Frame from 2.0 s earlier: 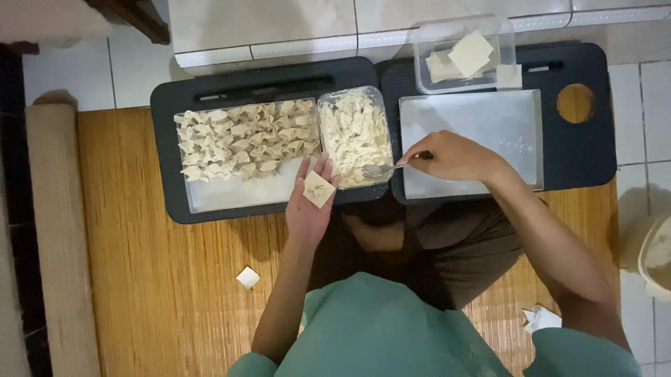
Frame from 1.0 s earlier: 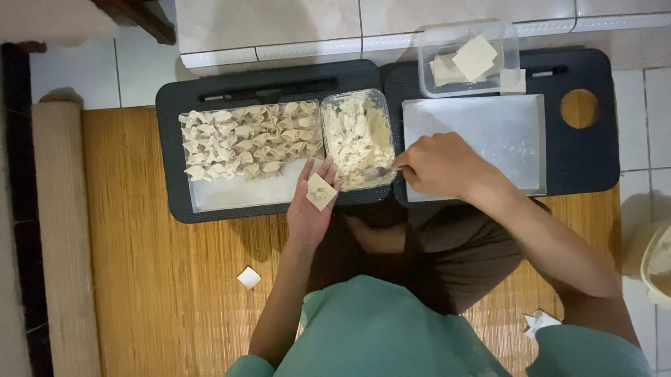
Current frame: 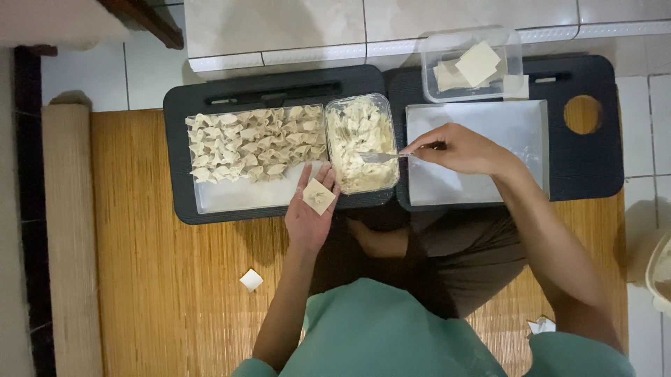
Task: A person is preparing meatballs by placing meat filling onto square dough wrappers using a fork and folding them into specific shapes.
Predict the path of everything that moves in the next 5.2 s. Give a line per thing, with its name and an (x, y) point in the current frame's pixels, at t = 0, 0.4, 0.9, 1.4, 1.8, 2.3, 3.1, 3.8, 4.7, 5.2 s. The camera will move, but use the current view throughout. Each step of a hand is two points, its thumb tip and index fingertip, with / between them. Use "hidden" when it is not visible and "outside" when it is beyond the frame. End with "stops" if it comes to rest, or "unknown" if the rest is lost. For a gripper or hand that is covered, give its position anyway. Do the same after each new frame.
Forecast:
metal fork: (394, 156) (394, 160) (376, 165) (399, 151) (396, 149) (387, 150) (392, 140) (381, 148) (379, 151) (398, 150)
square dough wrapper with filling: (319, 197) (321, 195) (322, 195) (322, 195) (322, 195) (323, 195) (323, 195) (322, 195) (322, 195) (325, 185)
left hand: (299, 187)/(309, 164) (303, 185)/(309, 164) (302, 184)/(311, 162) (303, 185)/(312, 164) (304, 185)/(311, 163) (305, 184)/(313, 162) (305, 184)/(311, 162) (306, 184)/(312, 163) (305, 183)/(312, 163) (305, 173)/(309, 151)
right hand: (414, 150)/(402, 155) (411, 165)/(405, 166) (390, 169)/(381, 167) (423, 154)/(412, 155) (414, 159)/(408, 155) (404, 155)/(398, 153) (410, 140)/(399, 141) (401, 155)/(392, 151) (391, 150)/(382, 150) (416, 152)/(406, 150)

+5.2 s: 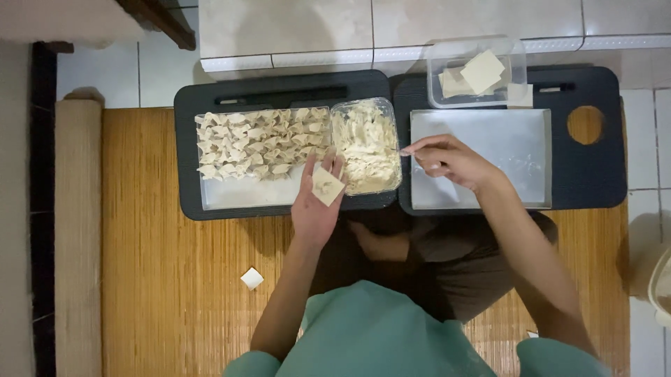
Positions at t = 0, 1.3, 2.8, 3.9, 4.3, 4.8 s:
metal fork: (401, 154) (385, 172) (446, 176) (460, 172) (432, 169) (445, 159)
square dough wrapper with filling: (327, 185) (326, 160) (315, 164) stops
left hand: (308, 173)/(313, 152) (304, 151)/(312, 125) (294, 157)/(301, 135) (298, 158)/(304, 135) stops
right hand: (418, 156)/(408, 153) (409, 184)/(391, 177) (474, 185)/(453, 176) (485, 180)/(465, 173) (459, 180)/(440, 176) (477, 170)/(453, 166)

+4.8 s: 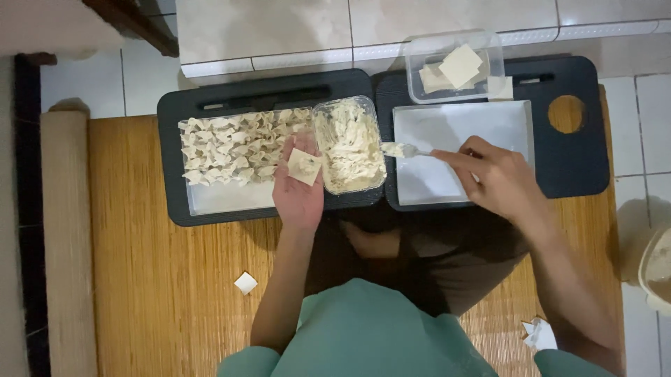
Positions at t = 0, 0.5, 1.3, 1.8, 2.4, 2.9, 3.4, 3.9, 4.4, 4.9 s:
metal fork: (427, 153) (377, 167) (398, 163) (388, 171) (411, 153) (432, 146) (407, 157) (397, 154) (385, 151) (390, 145)
square dough wrapper with filling: (304, 167) (321, 163) (321, 157) (324, 155) (348, 142) (344, 141) (335, 134) (331, 136) stops
left hand: (283, 161)/(288, 138) (295, 157)/(302, 128) (294, 152)/(298, 123) (295, 150)/(300, 120) (317, 152)/(336, 128) (330, 149)/(336, 142) (320, 150)/(328, 135) stops
right hand: (458, 162)/(435, 159) (408, 179)/(385, 173) (426, 175)/(408, 166) (412, 181)/(396, 173) (445, 160)/(422, 158) (474, 154)/(446, 145) (435, 170)/(415, 160) (426, 165)/(405, 155) (413, 162)/(393, 153) (418, 156)/(397, 148)

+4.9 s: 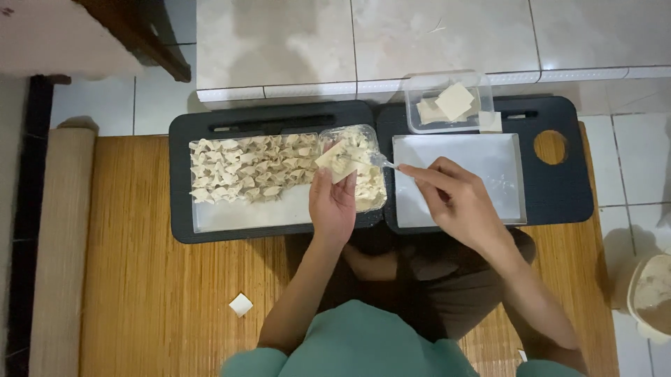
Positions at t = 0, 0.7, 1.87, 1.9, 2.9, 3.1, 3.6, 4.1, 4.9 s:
metal fork: (394, 165) (407, 162) hidden hidden hidden hidden (429, 191) stops
square dough wrapper with filling: (338, 161) (332, 159) (359, 187) (359, 188) (368, 197) (375, 200) (390, 212) (399, 209) (399, 204)
left hand: (323, 174)/(329, 157) (311, 167)/(317, 147) (367, 201)/(338, 161) (368, 202)/(338, 161) (370, 202)/(348, 184) (379, 204)/(360, 187) (400, 214)/(391, 201) (414, 216)/(407, 197) (399, 213)/(393, 197)
right hand: (419, 177)/(401, 169) (430, 175)/(413, 164) (380, 191)/(377, 177) (380, 192)/(378, 178) (392, 198)/(382, 183) (397, 203)/(385, 191) (404, 216)/(394, 208) (408, 206)/(400, 206) (411, 200)/(404, 194)

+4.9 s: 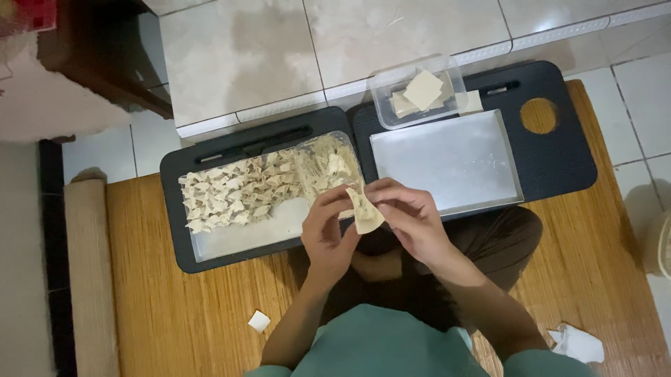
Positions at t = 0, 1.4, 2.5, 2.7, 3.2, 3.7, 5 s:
square dough wrapper with filling: (364, 209) (363, 202) (379, 236) (382, 233) (382, 215) (387, 221) (354, 210)
left hand: (365, 218)/(356, 203) (366, 208)/(336, 187) (381, 242)/(334, 213) (382, 238)/(348, 215) (377, 233)/(354, 213) (384, 230)/(355, 206) (353, 214)/(350, 210)
right hand: (376, 203)/(367, 199) (387, 201)/(376, 200) (382, 250)/(393, 242) (384, 240)/(392, 230) (386, 216)/(385, 204) (390, 217)/(390, 208) (358, 211)/(359, 204)

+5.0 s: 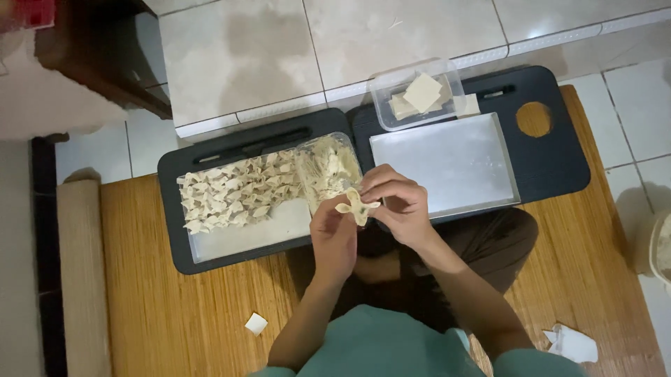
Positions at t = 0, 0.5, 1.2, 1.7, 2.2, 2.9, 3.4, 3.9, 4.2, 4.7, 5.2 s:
metal fork: hidden hidden (367, 187) (370, 192) (372, 190) (382, 185) (377, 185) (377, 186) (375, 191) (380, 182) (398, 180)
square dough wrapper with filling: (358, 207) (349, 203) (313, 190) (317, 185) (318, 182) (315, 178) (319, 179) (323, 183) (324, 181) (307, 181) (304, 186)
left hand: (355, 212)/(352, 208) (354, 204)/(349, 202) (312, 191)/(307, 187) (315, 183)/(311, 179) (318, 182)/(314, 181) (316, 182)/(307, 182) (322, 183)/(314, 179) (323, 186)/(318, 179) (325, 188)/(319, 180) (309, 187)/(296, 182) (304, 192)/(289, 187)
right hand: (362, 208)/(363, 201) (354, 204)/(353, 196) (371, 195)/(368, 185) (385, 199)/(377, 194) (386, 196)/(381, 193) (401, 191)/(389, 188) (398, 191)/(387, 187) (399, 187)/(387, 194) (392, 193)/(383, 201) (398, 183)/(389, 193) (410, 183)/(402, 179)

